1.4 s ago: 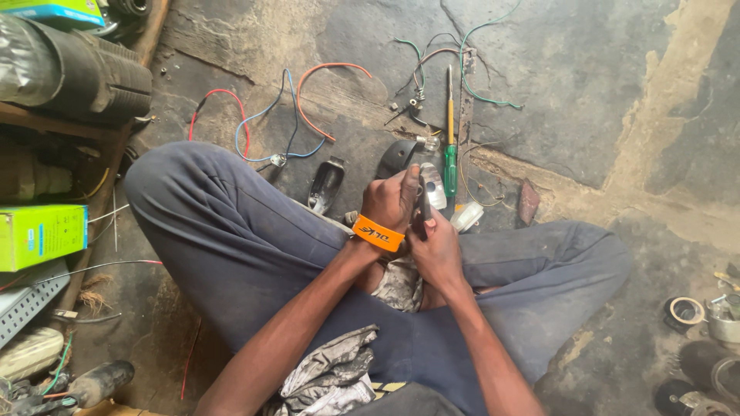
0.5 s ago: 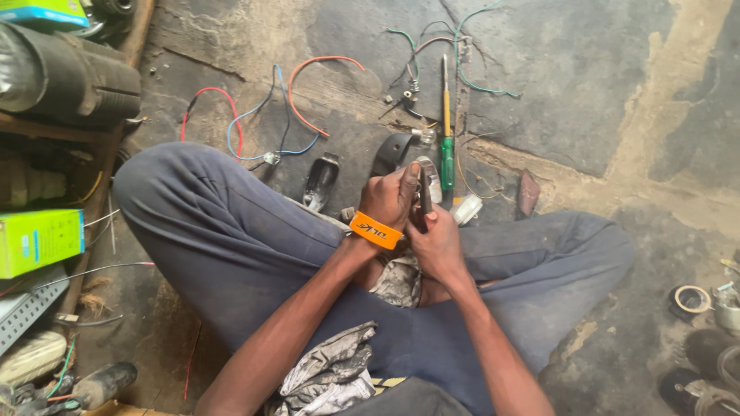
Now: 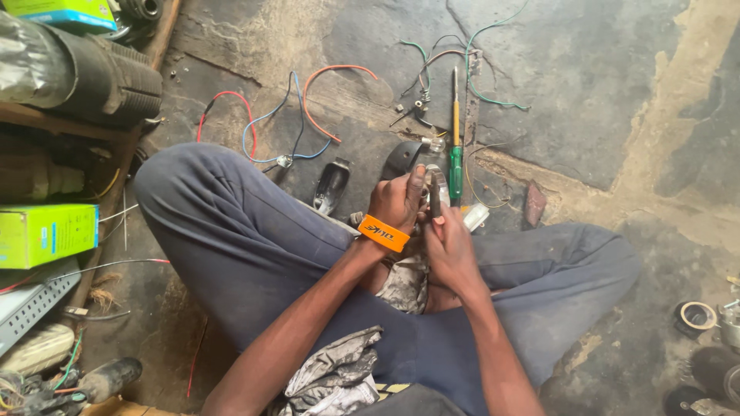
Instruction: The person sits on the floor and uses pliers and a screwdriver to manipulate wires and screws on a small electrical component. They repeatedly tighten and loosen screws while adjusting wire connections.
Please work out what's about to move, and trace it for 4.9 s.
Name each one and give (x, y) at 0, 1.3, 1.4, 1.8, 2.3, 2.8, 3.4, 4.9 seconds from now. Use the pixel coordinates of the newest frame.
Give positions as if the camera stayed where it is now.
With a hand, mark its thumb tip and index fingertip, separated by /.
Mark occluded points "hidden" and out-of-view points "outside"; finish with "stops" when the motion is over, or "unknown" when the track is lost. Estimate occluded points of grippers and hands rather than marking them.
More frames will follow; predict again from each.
red-handled pliers: (436, 206) (429, 213) (429, 212) (426, 212) (423, 217) (418, 217) (445, 205) (443, 204)
left hand: (421, 168)/(423, 190) (424, 179)/(423, 193) (424, 177)/(422, 191) (434, 181)/(417, 195) (426, 186)/(416, 199) (423, 182)/(418, 196) (414, 172)/(423, 196) (434, 186)/(420, 168)
right hand: (428, 222)/(429, 216) (410, 225)/(419, 226) (411, 225)/(419, 226) (412, 221)/(416, 213) (406, 227)/(414, 226) (403, 229)/(410, 231) (428, 215)/(421, 204) (429, 218)/(430, 199)

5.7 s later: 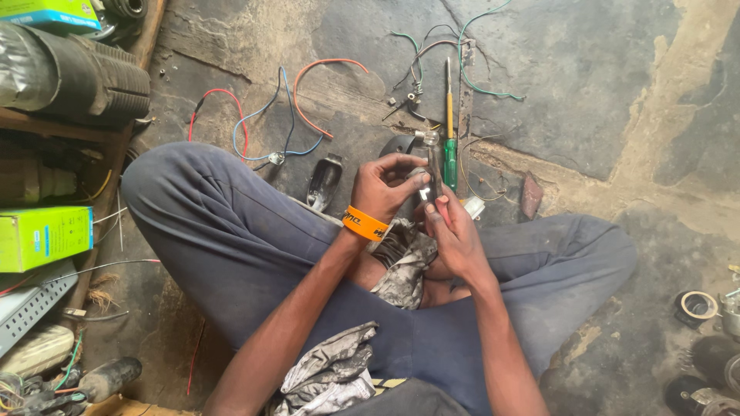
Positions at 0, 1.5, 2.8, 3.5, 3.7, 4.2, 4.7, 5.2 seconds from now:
red-handled pliers: (438, 194) (430, 202) (421, 208) (435, 211) (433, 209) (443, 200) (425, 196) (433, 197)
small cylindrical metal component: (417, 177) (408, 176) hidden (429, 171) (432, 179) (404, 151) (410, 165) (411, 167)
left hand: (426, 178)/(424, 165) (428, 194)/(432, 175) (445, 226)/(441, 238) (406, 167)/(438, 164) (430, 177)/(449, 165) (397, 149)/(404, 136) (412, 163)/(412, 160) (420, 170)/(418, 159)
right hand: (428, 207)/(424, 185) (406, 227)/(424, 192) (434, 226)/(389, 247) (445, 222)/(426, 249) (437, 233)/(416, 257) (434, 221)/(419, 190) (416, 220)/(409, 206) (417, 217)/(422, 199)

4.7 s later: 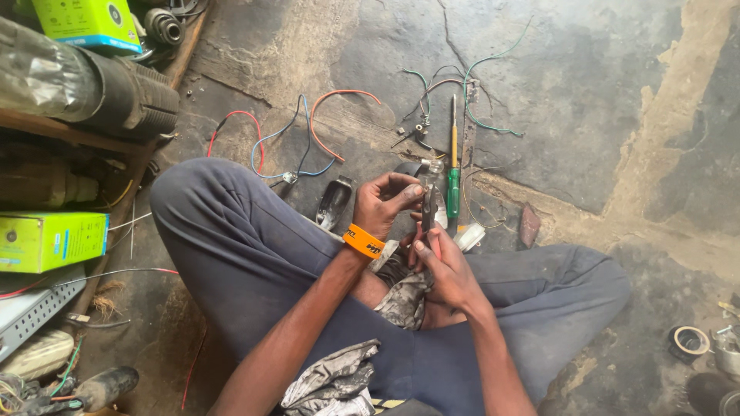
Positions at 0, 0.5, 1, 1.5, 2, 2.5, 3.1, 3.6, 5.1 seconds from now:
red-handled pliers: (428, 222) (436, 223) (435, 224) (442, 239) (432, 233) (441, 244) (446, 231) (421, 230) (422, 234)
small cylindrical metal component: (415, 192) (416, 194) (415, 192) (433, 220) (432, 213) (432, 206) (407, 181) (407, 186) (410, 211)
left hand: (418, 190)/(417, 187) (424, 197)/(422, 186) (441, 219)/(448, 209) (440, 243)/(454, 239) (456, 237)/(437, 263) (432, 206)/(451, 199) (414, 182)/(424, 172) (414, 180)/(422, 179) (420, 217)/(421, 203)
right hand: (418, 245)/(412, 230) (420, 241)/(425, 224) (420, 242)/(436, 219) (437, 268)/(424, 273) (418, 258)/(415, 255) (450, 264)/(433, 286) (435, 252)/(422, 227) (419, 255)/(410, 250) (419, 250)/(416, 233)

